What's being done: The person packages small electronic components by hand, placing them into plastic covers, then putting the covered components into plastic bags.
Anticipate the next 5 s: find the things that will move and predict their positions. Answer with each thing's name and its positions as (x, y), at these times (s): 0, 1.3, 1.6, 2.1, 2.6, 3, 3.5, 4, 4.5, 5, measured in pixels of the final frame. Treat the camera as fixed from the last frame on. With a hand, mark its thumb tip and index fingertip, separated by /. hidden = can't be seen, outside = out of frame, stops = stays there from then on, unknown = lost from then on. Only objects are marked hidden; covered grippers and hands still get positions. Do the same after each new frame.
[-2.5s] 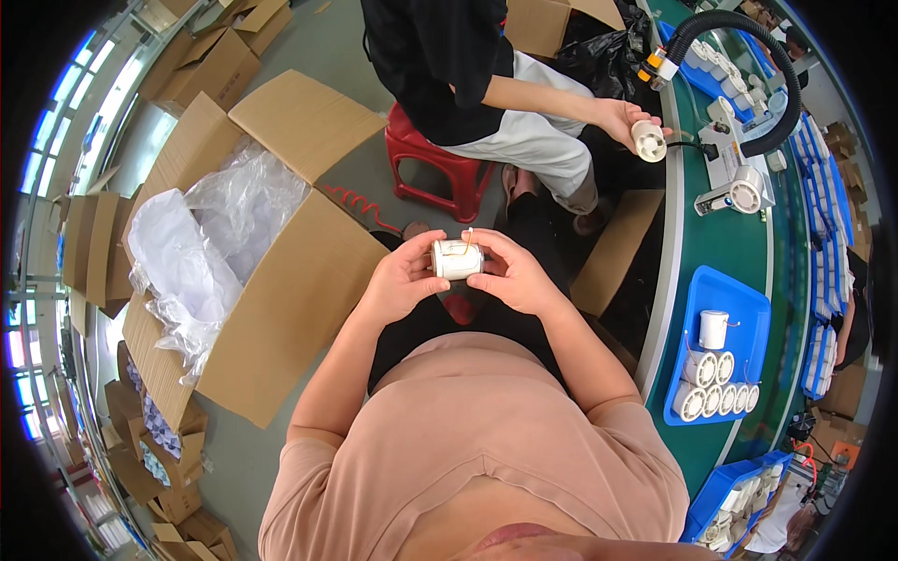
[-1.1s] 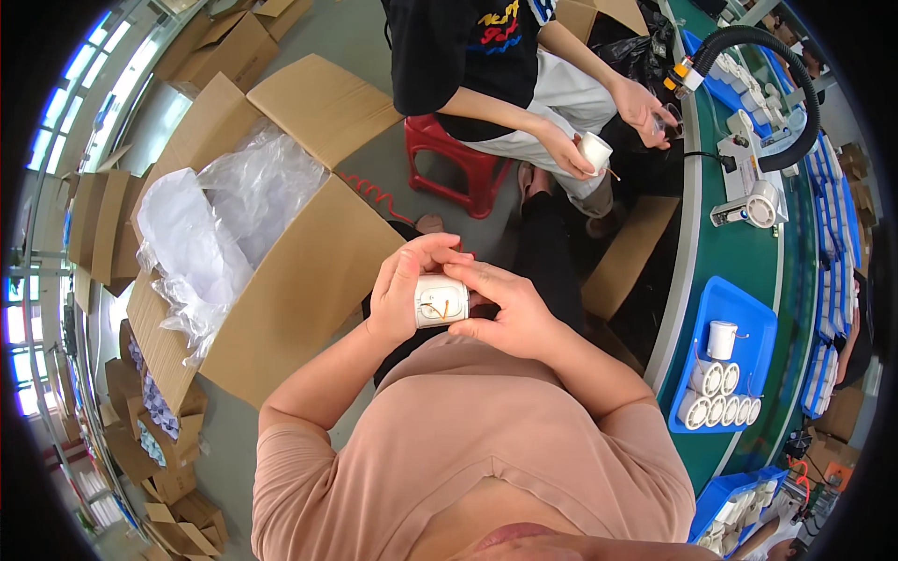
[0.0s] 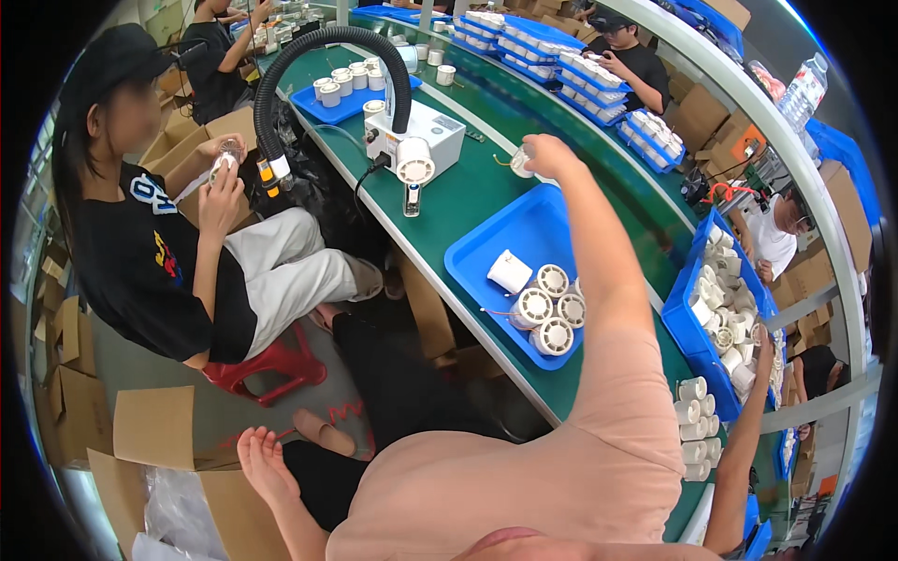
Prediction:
white cylindrical component with wire: (509, 272) (315, 228) (323, 203) (314, 242) (336, 225) (326, 254) (347, 261) (361, 290) (356, 309) (364, 309)
large clear plastic bag: (180, 519) (180, 519) (180, 519) (180, 519) (189, 546) (187, 549) (185, 552) (189, 550) (191, 552) (188, 558)
left hand: (250, 439)/(250, 430) (214, 515)/(212, 511) (233, 547)/(218, 540) (232, 508)/(219, 501) (235, 511)/(223, 498) (227, 493)/(210, 478) (179, 499)/(179, 488) (193, 508)/(174, 507) (210, 470)/(210, 466) (175, 476)/(174, 476)
right hand: (531, 167)/(527, 143) (318, 220)/(321, 209) (316, 202)/(320, 192) (313, 235)/(313, 226) (336, 215)/(340, 206) (325, 242)/(328, 235) (347, 245)/(348, 242) (360, 275)/(361, 272) (356, 293)/(357, 289) unknown

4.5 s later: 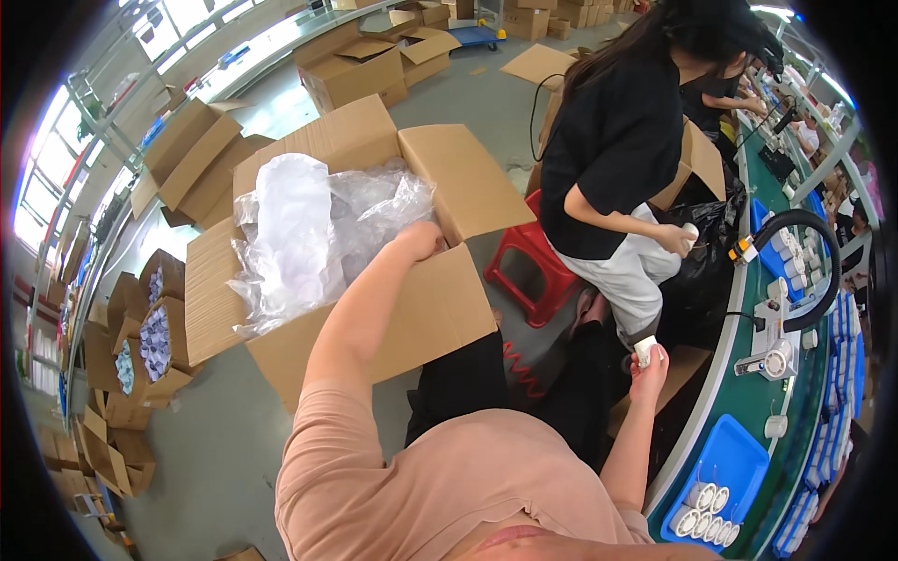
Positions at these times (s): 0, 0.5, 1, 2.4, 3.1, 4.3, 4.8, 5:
white cylindrical component with wire: (645, 351) (645, 357) (644, 363) (590, 358) (568, 354) (532, 343) (537, 337) (548, 317)
clear plastic cover: hidden hidden hidden (573, 282) (587, 316) (679, 266) (690, 277) (710, 278)
large clear plastic bag: (340, 231) (342, 232) (349, 235) (410, 246) stops
left hand: (435, 243)/(438, 242) (423, 207)/(421, 206) (356, 179)/(348, 162) (561, 286)/(566, 265) (560, 323)/(579, 325) (528, 318)/(556, 328) (524, 316)/(552, 325) (530, 309)/(554, 312)

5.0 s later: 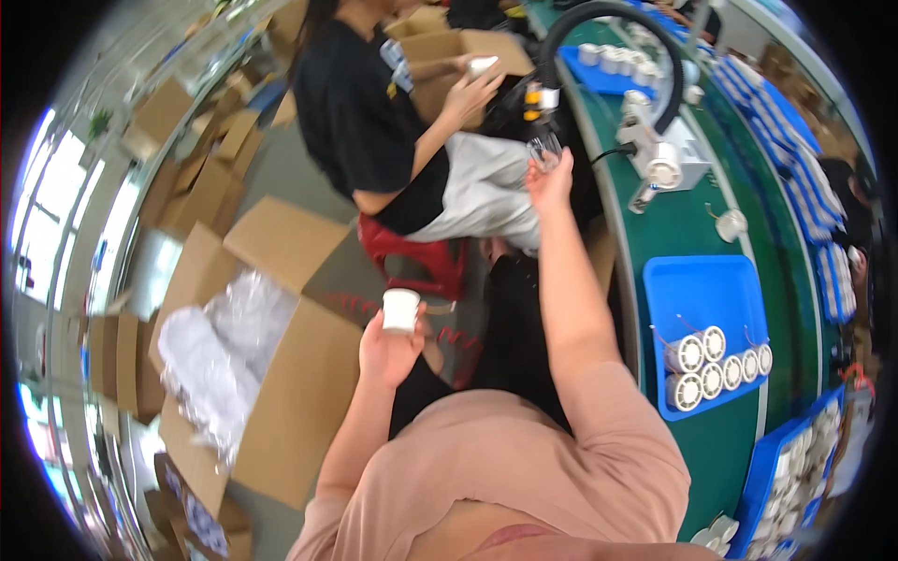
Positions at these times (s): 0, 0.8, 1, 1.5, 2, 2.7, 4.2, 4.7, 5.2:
white cylindrical component with wire: (400, 310) (379, 322) (389, 327) (398, 327) (405, 327) (422, 330) (393, 362) (667, 95) (699, 205)
clear plastic cover: (544, 151) (435, 262) (427, 280) (423, 303) (430, 314) (425, 329) (396, 360) (671, 97) (699, 205)
left hand: (378, 316)/(404, 301) (382, 333)/(374, 301) (396, 342)/(381, 306) (400, 350)/(388, 313) (408, 353)/(391, 312) (422, 359)/(402, 310) (340, 327)/(389, 311) (335, 307)/(363, 290) (353, 309)/(361, 302)
right hand: (560, 150)/(538, 157) (457, 260)/(441, 239) (446, 291)/(431, 253) (439, 322)/(423, 284) (442, 318)/(429, 295) (438, 340)/(426, 312) (405, 382)/(388, 343) (679, 130)/(672, 79) (698, 201)/(716, 199)

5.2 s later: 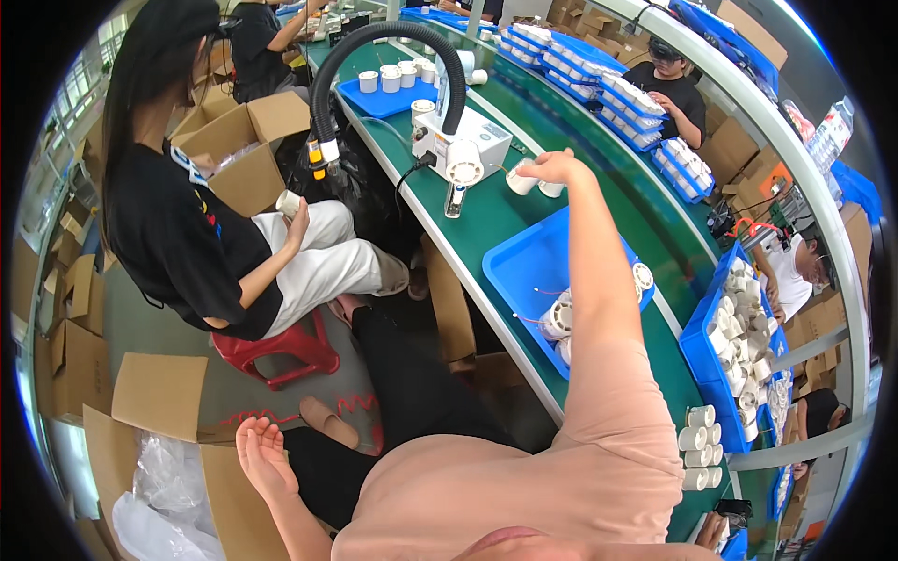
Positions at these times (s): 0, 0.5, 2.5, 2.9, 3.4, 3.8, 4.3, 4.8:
white cylindrical component with clear cover: (551, 185) (622, 192) (625, 220) stops
white cylindrical component with wire: (522, 177) (594, 184) (605, 204) stops
clear plastic cover: (522, 177) (594, 184) (605, 204) stops
white cylindrical component with wire: (640, 278) hidden (353, 193) (362, 203) (345, 234) (377, 236) (372, 301) (374, 308)
large clear plastic bag: (168, 502) (168, 502) (168, 502) outside (151, 553) (158, 543) (155, 540) (152, 546)
left hand: (247, 430)/(250, 419) (247, 423)/(250, 413) (216, 509)/(207, 497) (208, 488)/(193, 475) (173, 512)/(153, 504) (173, 510)/(166, 506) (137, 497)/(139, 497) (163, 493)/(162, 487)
right hand: (520, 175)/(537, 164) (596, 173)/(610, 184) (360, 181)/(365, 172) (369, 190)/(372, 184) (356, 215)/(357, 209) (391, 219)/(385, 216) (385, 281)/(379, 280) (384, 291)/(378, 290)

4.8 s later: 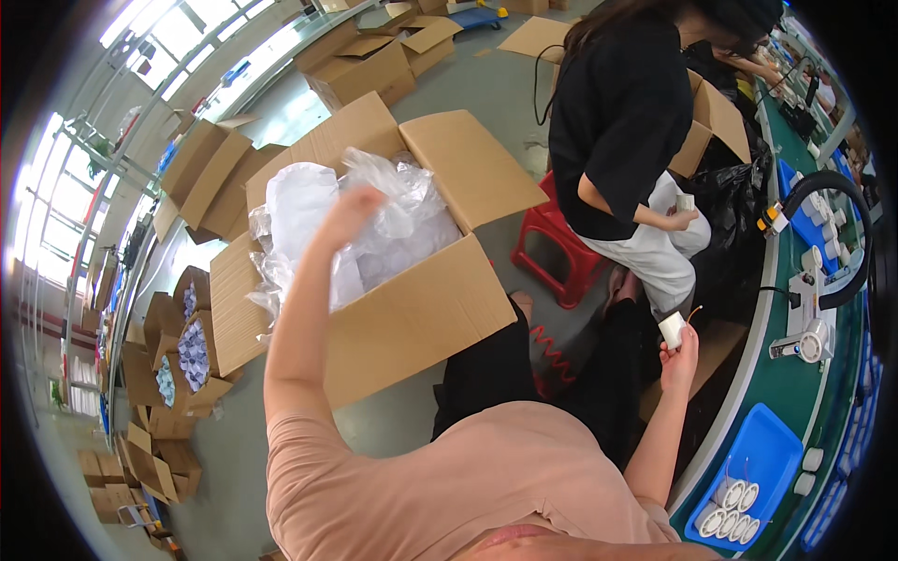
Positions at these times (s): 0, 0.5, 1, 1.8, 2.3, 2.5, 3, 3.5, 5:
white cylindrical component with wire: (673, 330) (673, 336) (666, 333) (575, 345) (560, 366) (564, 363) (568, 351) (583, 315) (559, 299)
clear plastic cover: hidden hidden hidden (596, 291) (605, 309) (714, 268) (715, 241) (739, 242) (736, 250)
large clear plastic bag: (358, 233) (360, 230) (353, 227) (466, 279) stops
left hand: (373, 207)/(378, 205) (363, 205)/(361, 195) (347, 205)/(333, 181) (563, 284)/(592, 303) (569, 305)/(599, 334) (568, 311)/(595, 339) (566, 317)/(590, 335) (566, 305)/(587, 295) (542, 289)/(557, 284)
right hand: (688, 328)/(682, 321) (687, 335)/(682, 326) (689, 334)/(675, 318) (568, 355)/(592, 331) (596, 327)/(618, 288) (691, 267)/(713, 259) (714, 240)/(741, 239) (716, 244)/(736, 241) (726, 261)/(733, 248)

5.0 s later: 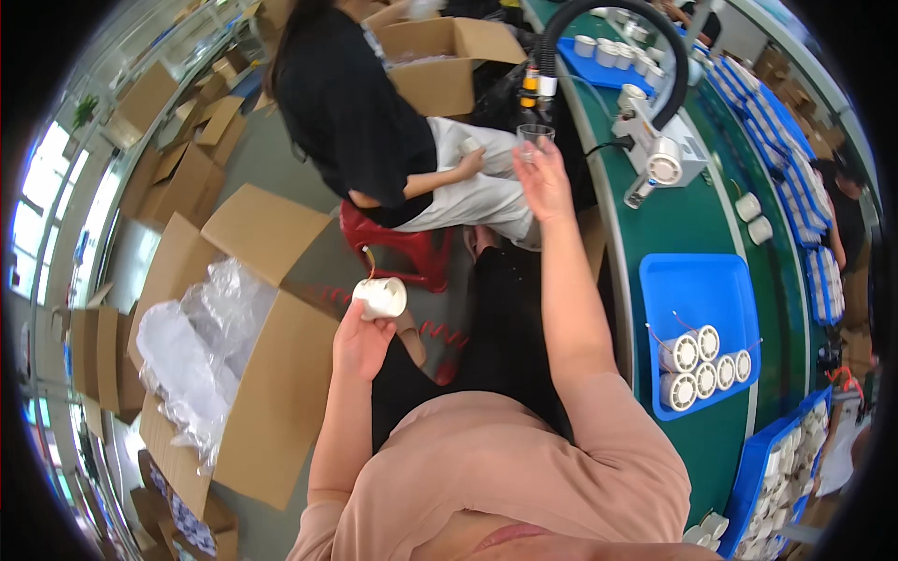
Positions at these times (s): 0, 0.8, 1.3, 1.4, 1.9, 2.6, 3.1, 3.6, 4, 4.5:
white cylindrical component with wire: (380, 297) (393, 305) (406, 307) (407, 308) (412, 313) (389, 359) (362, 305) (780, 255) (775, 330) hidden
clear plastic cover: (535, 142) (424, 283) (422, 299) (422, 301) (416, 310) (392, 358) (364, 302) (780, 255) (775, 330) hidden
white cylindrical component with wire: (741, 366) (741, 366) (741, 366) (741, 366) (741, 366) (741, 366) (741, 366) (741, 366) (741, 366) (773, 327)
left hand: (358, 299)/(372, 285) (399, 330)/(372, 290) (414, 338)/(386, 295) (415, 338)/(387, 296) (418, 345)/(391, 299) (327, 318)/(387, 303) (286, 287)/(344, 254) (292, 301)/(313, 290) (338, 277)/(353, 271) (335, 282)/(344, 276)
right hand: (529, 158)/(532, 142) (439, 308)/(413, 260) (434, 325)/(412, 276) (433, 327)/(413, 278) (434, 334)/(411, 286) (412, 379)/(385, 335) (395, 328)/(354, 296) (773, 264)/(790, 254) (770, 345)/(786, 335) (763, 350)/(773, 321)

